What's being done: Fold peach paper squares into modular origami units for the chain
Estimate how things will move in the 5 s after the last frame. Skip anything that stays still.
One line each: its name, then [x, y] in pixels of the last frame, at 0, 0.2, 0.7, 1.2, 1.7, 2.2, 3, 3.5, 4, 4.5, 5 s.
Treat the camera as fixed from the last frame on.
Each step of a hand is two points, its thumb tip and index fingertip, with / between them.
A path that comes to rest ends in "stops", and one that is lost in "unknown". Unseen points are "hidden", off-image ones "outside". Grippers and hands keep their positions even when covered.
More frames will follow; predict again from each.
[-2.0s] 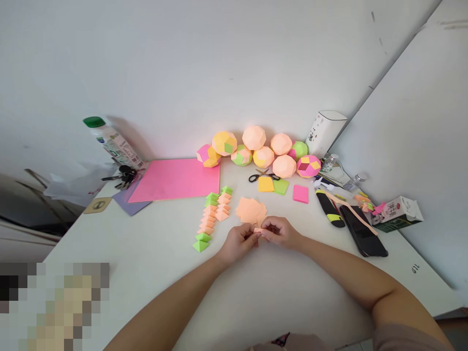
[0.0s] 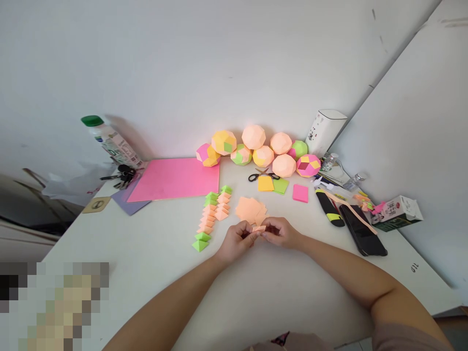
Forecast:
left hand: [259, 232]/[250, 238] [259, 231]/[249, 237] [258, 229]/[251, 236] [259, 236]/[258, 237] stops

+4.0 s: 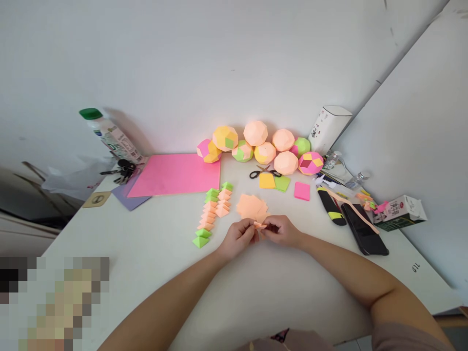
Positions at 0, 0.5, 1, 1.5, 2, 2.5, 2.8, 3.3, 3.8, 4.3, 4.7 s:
left hand: [255, 227]/[260, 234] [254, 226]/[260, 232] [256, 225]/[260, 233] [257, 223]/[257, 232] [257, 223]/[258, 229] [257, 222]/[259, 220] [256, 224]/[260, 219] [254, 222]/[260, 220] [255, 223]/[258, 222] stops
right hand: [263, 231]/[266, 234] [264, 231]/[266, 234] [262, 231]/[266, 234] [263, 230]/[266, 231] [266, 230]/[265, 232] [264, 231]/[260, 232] [263, 232]/[259, 231] [263, 236]/[258, 225] stops

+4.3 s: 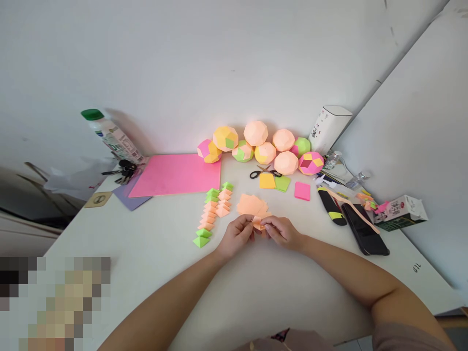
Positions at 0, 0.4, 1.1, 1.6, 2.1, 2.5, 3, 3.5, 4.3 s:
left hand: [254, 223]/[258, 223] [254, 224]/[258, 223] [258, 228]/[261, 226] [258, 230]/[261, 225] [254, 220]/[257, 220] [257, 223]/[259, 218] [259, 226]/[262, 220] [258, 231]/[264, 227] [257, 232]/[261, 217]

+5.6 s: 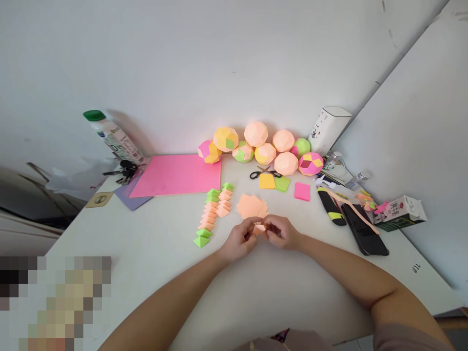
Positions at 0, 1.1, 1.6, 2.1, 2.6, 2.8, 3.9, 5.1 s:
left hand: [255, 236]/[262, 222] [260, 226]/[257, 230] [259, 225]/[260, 229] [258, 230]/[260, 216] [259, 231]/[262, 219] [258, 230]/[261, 217] [259, 235]/[266, 221] [259, 224]/[261, 230]
right hand: [269, 234]/[265, 231] [267, 232]/[260, 227] [265, 230]/[263, 233] [265, 230]/[261, 233] [264, 229]/[263, 231] [264, 228]/[266, 225] [263, 234]/[259, 219] [265, 222]/[264, 224]

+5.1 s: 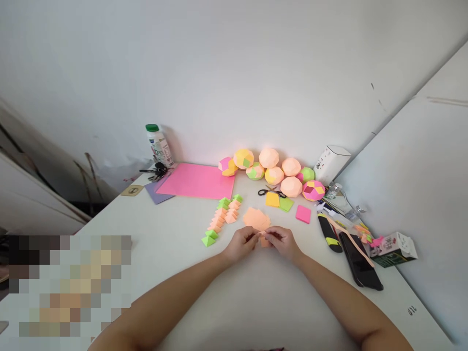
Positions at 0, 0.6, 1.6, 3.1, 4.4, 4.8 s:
folded peach origami unit: [263, 233] [265, 225] [266, 229] [227, 225] stops
peach paper square: [265, 243] [265, 243] hidden hidden [271, 231] [260, 237]
left hand: [261, 234]/[261, 241] [279, 298]/[278, 262] [277, 295]/[278, 259] [269, 283]/[276, 262] [253, 234]/[259, 248] [255, 237]/[265, 245]
right hand: [266, 234]/[264, 236] [253, 224]/[255, 226] [258, 227]/[255, 226] [274, 231]/[268, 229] [269, 239]/[269, 231] [263, 249]/[256, 246]

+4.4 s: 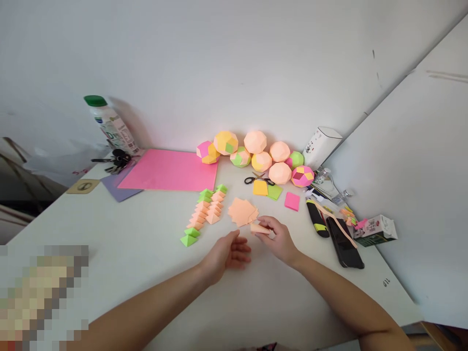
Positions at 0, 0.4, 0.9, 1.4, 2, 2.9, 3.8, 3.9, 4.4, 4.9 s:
peach paper square: [260, 229] [248, 241] stops
left hand: [240, 229]/[247, 242] [242, 233]/[253, 240] [242, 238]/[247, 239] [246, 244]/[250, 243] [245, 242]/[246, 245] [245, 240]/[246, 245] [247, 243]/[245, 249] [248, 244]/[244, 252] stops
right hand: [258, 232]/[257, 224] [251, 243]/[244, 242] [247, 246]/[245, 249] [246, 242]/[249, 243] [246, 239]/[252, 246] [247, 239]/[251, 247] [247, 239]/[251, 248] [247, 239]/[252, 248] [245, 245]/[250, 250] [246, 244]/[250, 251]

